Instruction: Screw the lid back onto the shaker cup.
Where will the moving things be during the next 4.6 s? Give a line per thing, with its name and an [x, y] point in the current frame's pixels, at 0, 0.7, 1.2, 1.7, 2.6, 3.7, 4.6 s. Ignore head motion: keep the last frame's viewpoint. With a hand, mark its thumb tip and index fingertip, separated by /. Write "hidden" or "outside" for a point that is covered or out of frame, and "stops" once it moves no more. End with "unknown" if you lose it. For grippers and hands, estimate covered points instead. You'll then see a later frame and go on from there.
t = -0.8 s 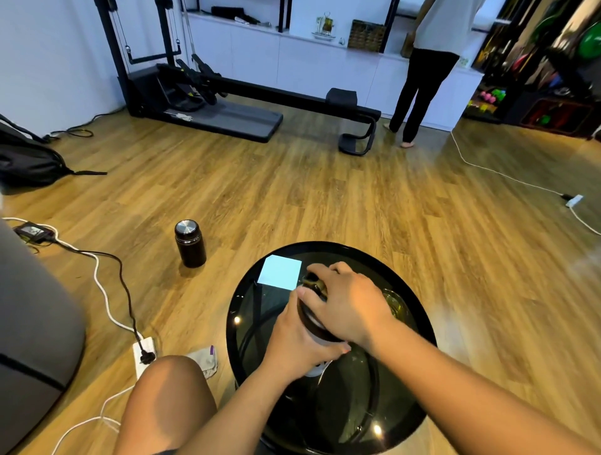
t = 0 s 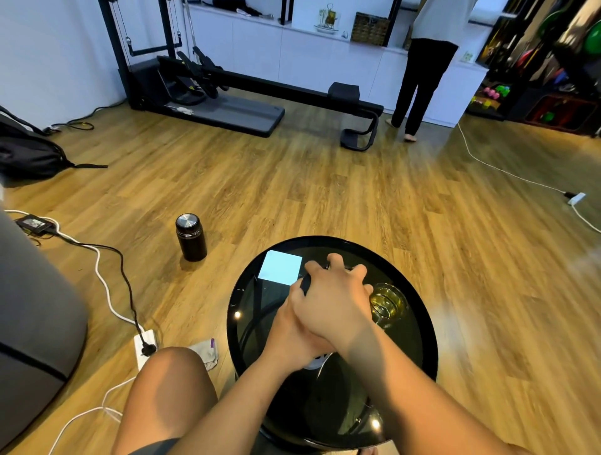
black shaker lid with gold cap: [319, 296] [319, 301] [325, 300] [323, 301] [322, 299] [316, 279] [314, 276]
left hand: [344, 335]/[308, 285] [344, 330]/[317, 283] [345, 345]/[316, 285] [347, 341]/[315, 282] [349, 340]/[316, 285] [340, 322]/[309, 271] [337, 323]/[306, 273]
right hand: [297, 285]/[309, 271] [308, 286]/[305, 281] [307, 314]/[296, 279] [305, 310]/[301, 284] [300, 303]/[300, 280] [296, 295]/[292, 249] [291, 285]/[295, 242]

